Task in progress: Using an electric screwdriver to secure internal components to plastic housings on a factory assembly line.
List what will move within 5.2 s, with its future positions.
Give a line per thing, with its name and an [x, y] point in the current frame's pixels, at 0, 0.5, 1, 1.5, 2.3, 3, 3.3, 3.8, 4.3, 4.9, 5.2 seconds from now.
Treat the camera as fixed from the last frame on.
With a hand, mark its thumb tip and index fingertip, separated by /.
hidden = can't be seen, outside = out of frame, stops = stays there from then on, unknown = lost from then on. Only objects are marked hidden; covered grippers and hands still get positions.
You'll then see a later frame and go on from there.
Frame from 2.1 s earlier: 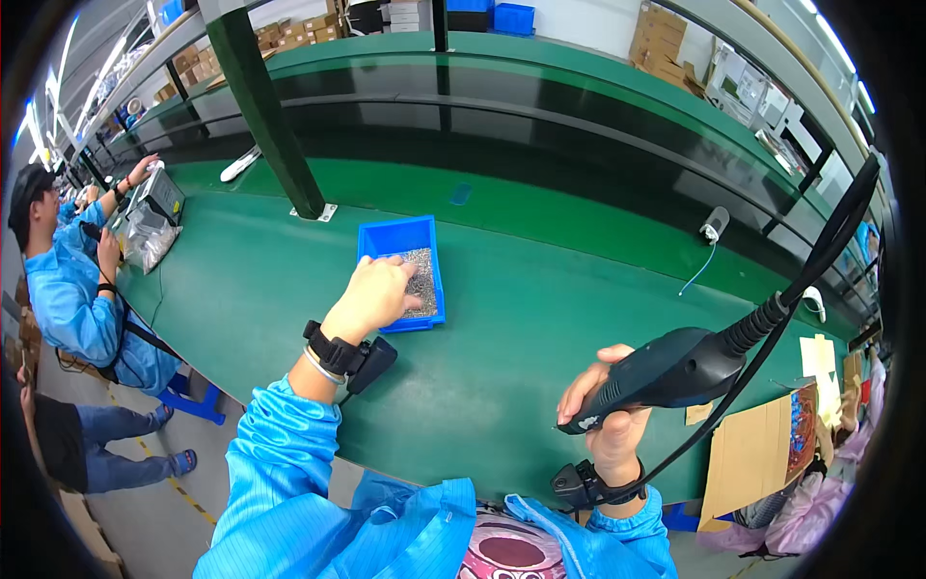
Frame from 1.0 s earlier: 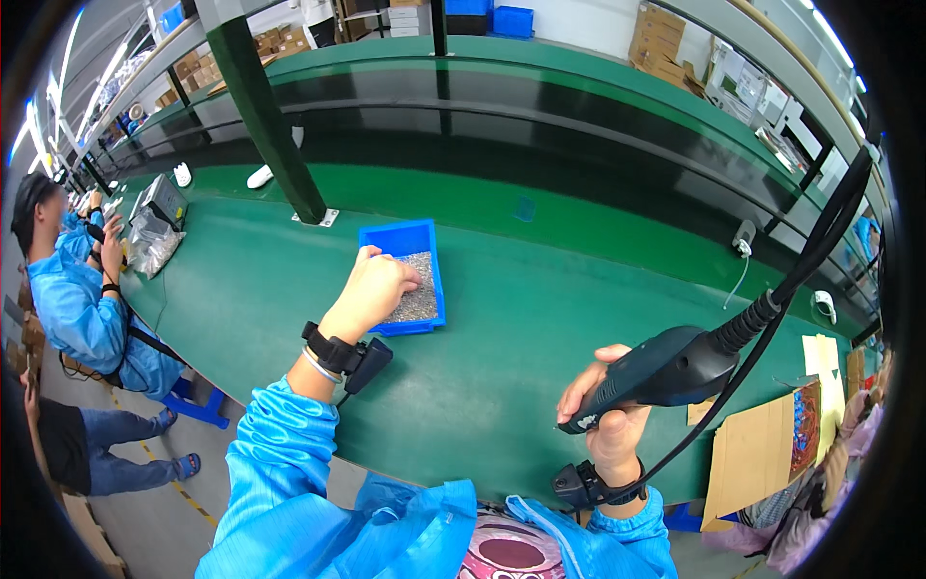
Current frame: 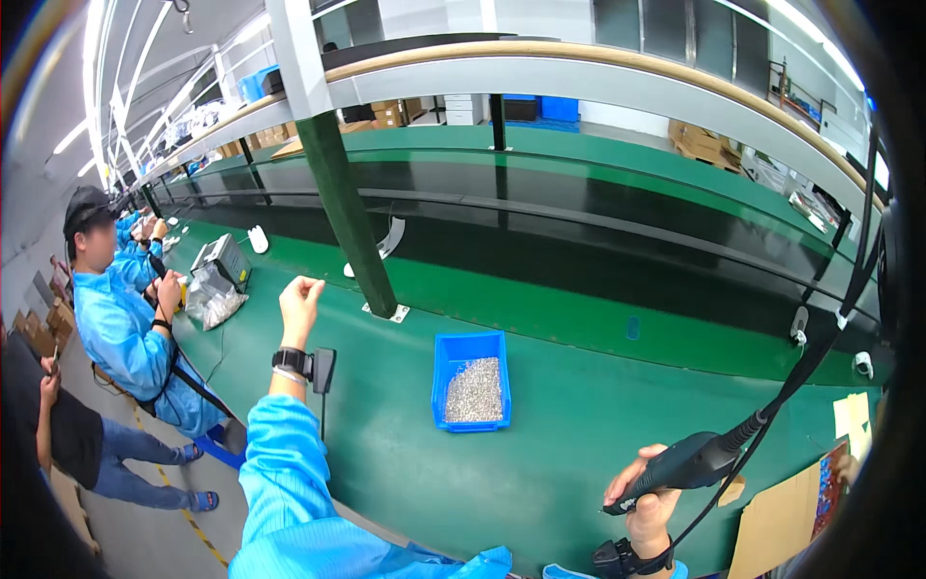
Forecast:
black corded electric screwdriver: [680, 466] [691, 477] [698, 471] [692, 461] [766, 454] [735, 485] [718, 491] [714, 482] [712, 480] [723, 497] [721, 508]
curved white plastic housing with wire: [385, 245] [408, 246] [425, 247] [478, 235] [586, 477] [568, 501] [569, 498] [570, 500] [567, 503] [570, 494] [569, 492]
left hand: [322, 283]/[321, 287] [431, 234]/[426, 228] [412, 274]/[401, 266] [464, 259]/[455, 255] [613, 447]/[615, 437] [564, 444]/[557, 440] [565, 482]/[564, 480] [569, 482]/[564, 480] [562, 485]/[562, 483] [580, 527]/[576, 520] [576, 526]/[575, 520]
right hand: [650, 503]/[646, 448] [663, 498]/[664, 449] [660, 490]/[660, 446] [662, 493]/[661, 444] [753, 494]/[725, 429] [733, 519]/[700, 444] [714, 526]/[687, 454] [702, 513]/[672, 454] [693, 511]/[663, 456] [722, 543]/[684, 465] [698, 556]/[663, 476]

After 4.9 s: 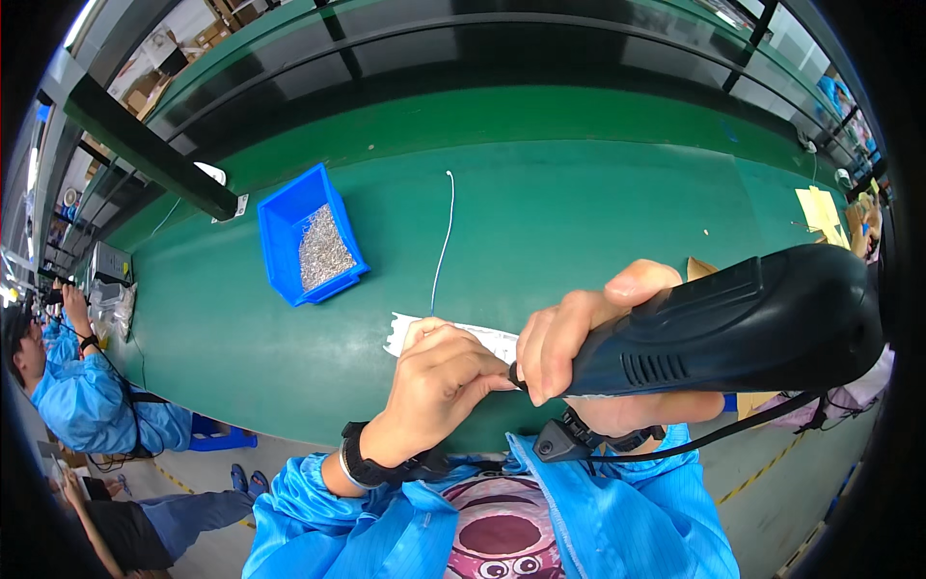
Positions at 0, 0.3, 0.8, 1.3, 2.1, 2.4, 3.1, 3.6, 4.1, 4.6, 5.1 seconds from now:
black corded electric screwdriver: [709, 330] [709, 352] [696, 350] [684, 342] [682, 355] [677, 353] [638, 315] [636, 312] [631, 332] [678, 335] [684, 352]
left hand: [508, 382]/[496, 374] [505, 380]/[498, 374] [500, 369]/[500, 364] [507, 370]/[500, 364] [514, 370]/[505, 365] [515, 374]/[506, 366] [465, 341]/[473, 328] [473, 341]/[471, 339] [474, 338]/[471, 337] [510, 374]/[499, 365] [516, 394]/[513, 316]
right hand: [727, 419]/[605, 270] [686, 447]/[572, 296] [658, 436]/[566, 299] [695, 430]/[609, 270] [690, 435]/[590, 285] [680, 441]/[586, 293] [625, 385]/[541, 273] [625, 385]/[540, 276] [604, 398]/[540, 292] [688, 414]/[592, 276] [684, 414]/[595, 293]

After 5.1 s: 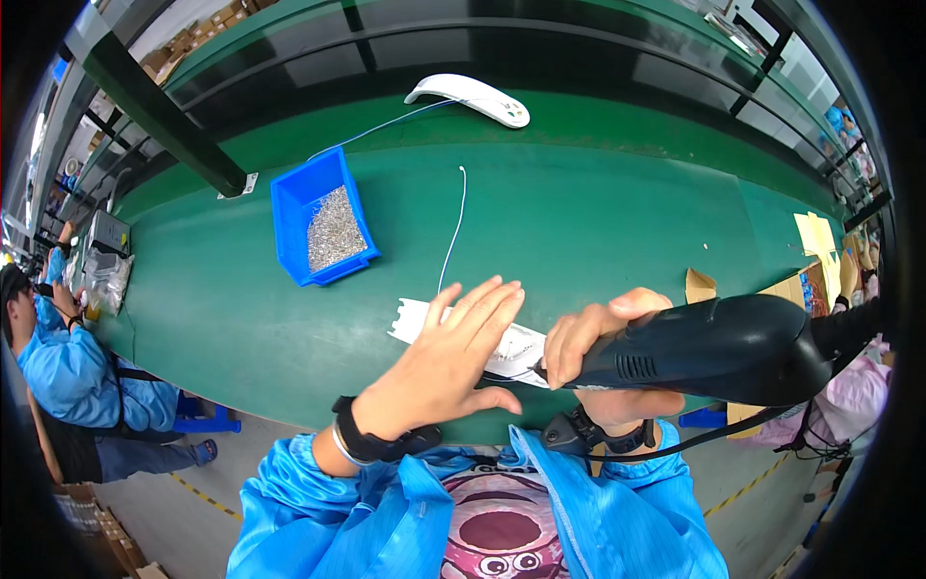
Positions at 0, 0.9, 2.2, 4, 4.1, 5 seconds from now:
black corded electric screwdriver: [692, 350] [665, 360] [674, 240] [564, 248] [568, 249] [488, 194]
curved white plastic housing with wire: [480, 342] [481, 335] [670, 93] stops
left hand: [518, 390]/[521, 311] [496, 373]/[507, 311] [318, 168]/[312, 134] [494, 341]/[500, 316] [494, 340]/[501, 311] outside
right hand: [689, 409]/[610, 291] [651, 415]/[595, 321] [651, 312]/[600, 235] [641, 340]/[573, 191] [639, 337]/[571, 191] outside

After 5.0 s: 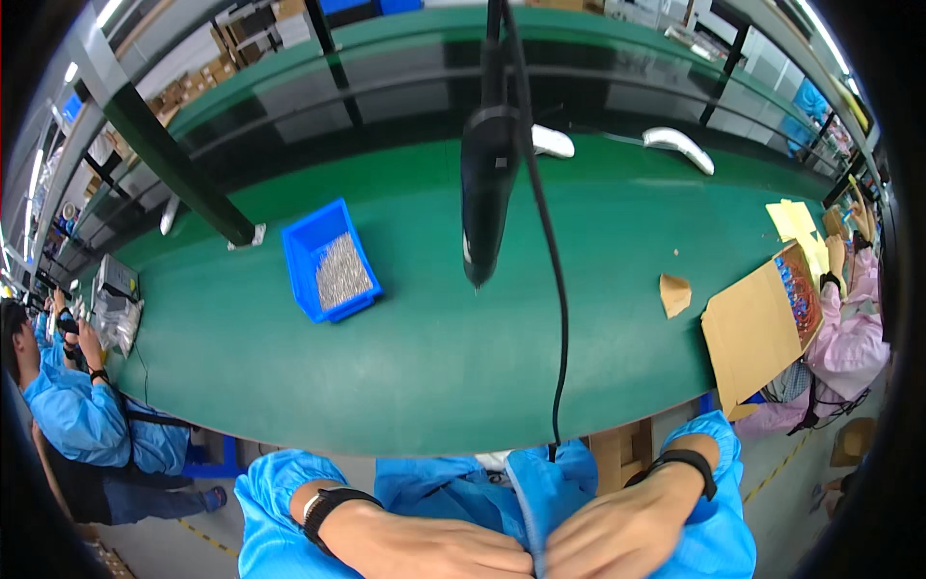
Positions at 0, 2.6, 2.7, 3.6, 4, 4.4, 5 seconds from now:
black corded electric screwdriver: [488, 188] [488, 188] [488, 188] [488, 188] [507, 236] [671, 284] [632, 255]
curved white plastic housing with wire: [171, 213] [171, 213] [171, 213] [266, 167] [271, 152] [415, 287] [452, 359]
left hand: outside [278, 284]/[257, 265] [272, 269]/[259, 252] [257, 191]/[252, 195] [266, 157]/[249, 148] [400, 246]/[419, 202] [337, 250]/[329, 228]
right hand: outside [598, 236]/[596, 231] [605, 235]/[603, 231] [609, 243]/[608, 237] [498, 333]/[484, 245] [600, 311]/[630, 233] [615, 280]/[579, 229]

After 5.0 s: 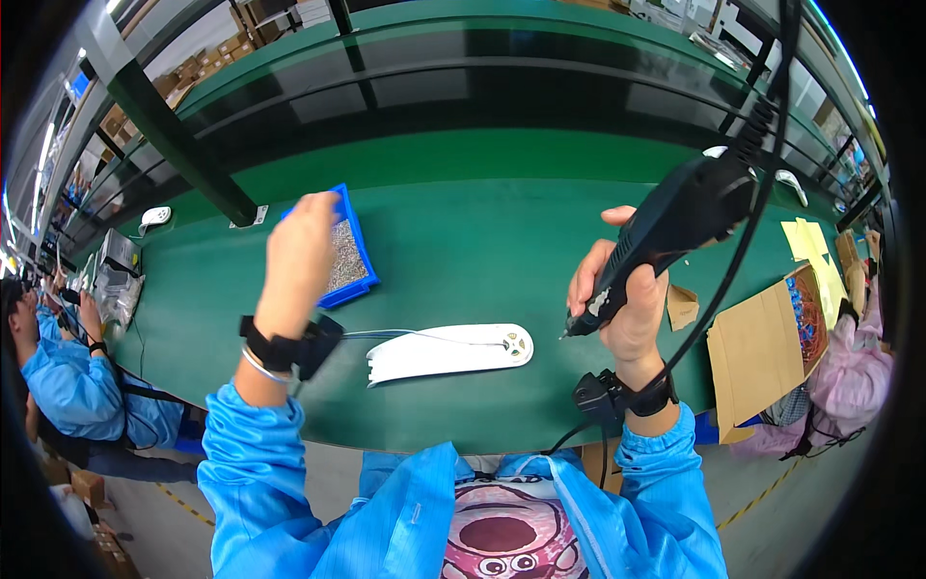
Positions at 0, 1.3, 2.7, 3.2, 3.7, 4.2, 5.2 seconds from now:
black corded electric screwdriver: [668, 234] [567, 199] [590, 221] [588, 232] [579, 251] [530, 238] [518, 236]
curved white plastic housing with wire: [450, 350] [450, 350] [473, 348] [473, 342] [467, 344] [457, 353] [457, 350]
left hand: [340, 224]/[332, 201] [380, 308]/[369, 301] [468, 360]/[461, 355] [499, 374]/[496, 368] [491, 371]/[485, 366] [440, 357]/[433, 357] [450, 359]/[441, 353]
right hand: [643, 266]/[603, 211] [612, 269]/[556, 215] [680, 298]/[580, 213] [667, 366]/[567, 252] [614, 372]/[536, 281] [587, 326]/[523, 256] [580, 324]/[519, 259]

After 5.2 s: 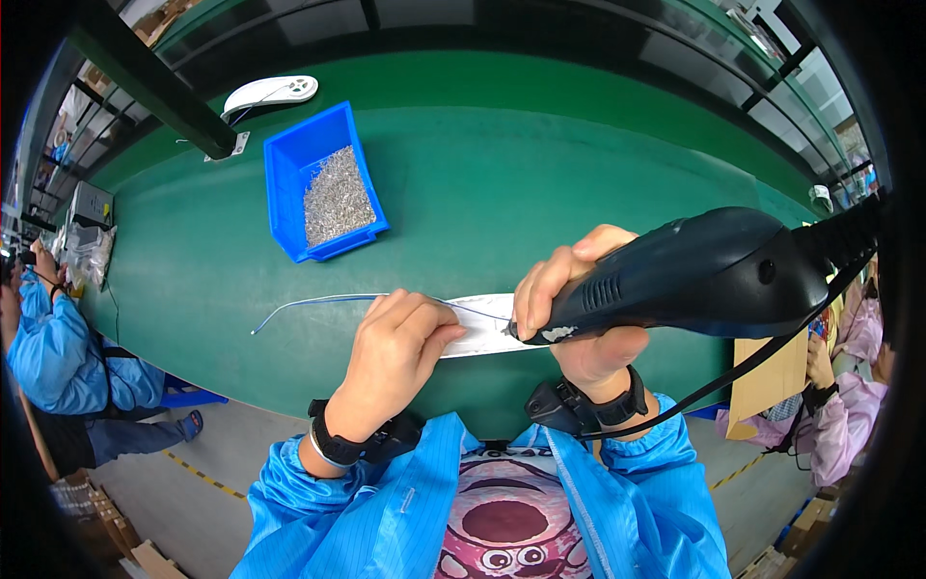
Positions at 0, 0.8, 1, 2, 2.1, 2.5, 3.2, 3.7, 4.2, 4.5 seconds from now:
black corded electric screwdriver: [677, 281] [721, 314] [718, 323] [714, 331] [711, 323] [703, 330] [769, 319] [733, 282] [729, 270] [706, 251]
curved white plastic housing with wire: [466, 326] [469, 325] [468, 330] [485, 328] [484, 327] [482, 328] [460, 319] [352, 33] [385, 37] [385, 37]
left hand: [456, 333]/[446, 326] [516, 360]/[505, 352] [515, 358]/[504, 348] [496, 369]/[490, 294] [496, 364]/[489, 294] [493, 366]/[489, 297] [439, 351]/[465, 285] [328, 59]/[335, 14] [324, 88]/[329, 89] [345, 207]/[335, 205]
right hand: [653, 354]/[570, 235] [734, 392]/[643, 261] [718, 397]/[632, 270] [698, 388]/[641, 276] [699, 384]/[641, 272] [683, 384]/[627, 281] [751, 388]/[704, 249] [698, 335]/[674, 230] [706, 319]/[674, 230] [689, 309]/[648, 221]

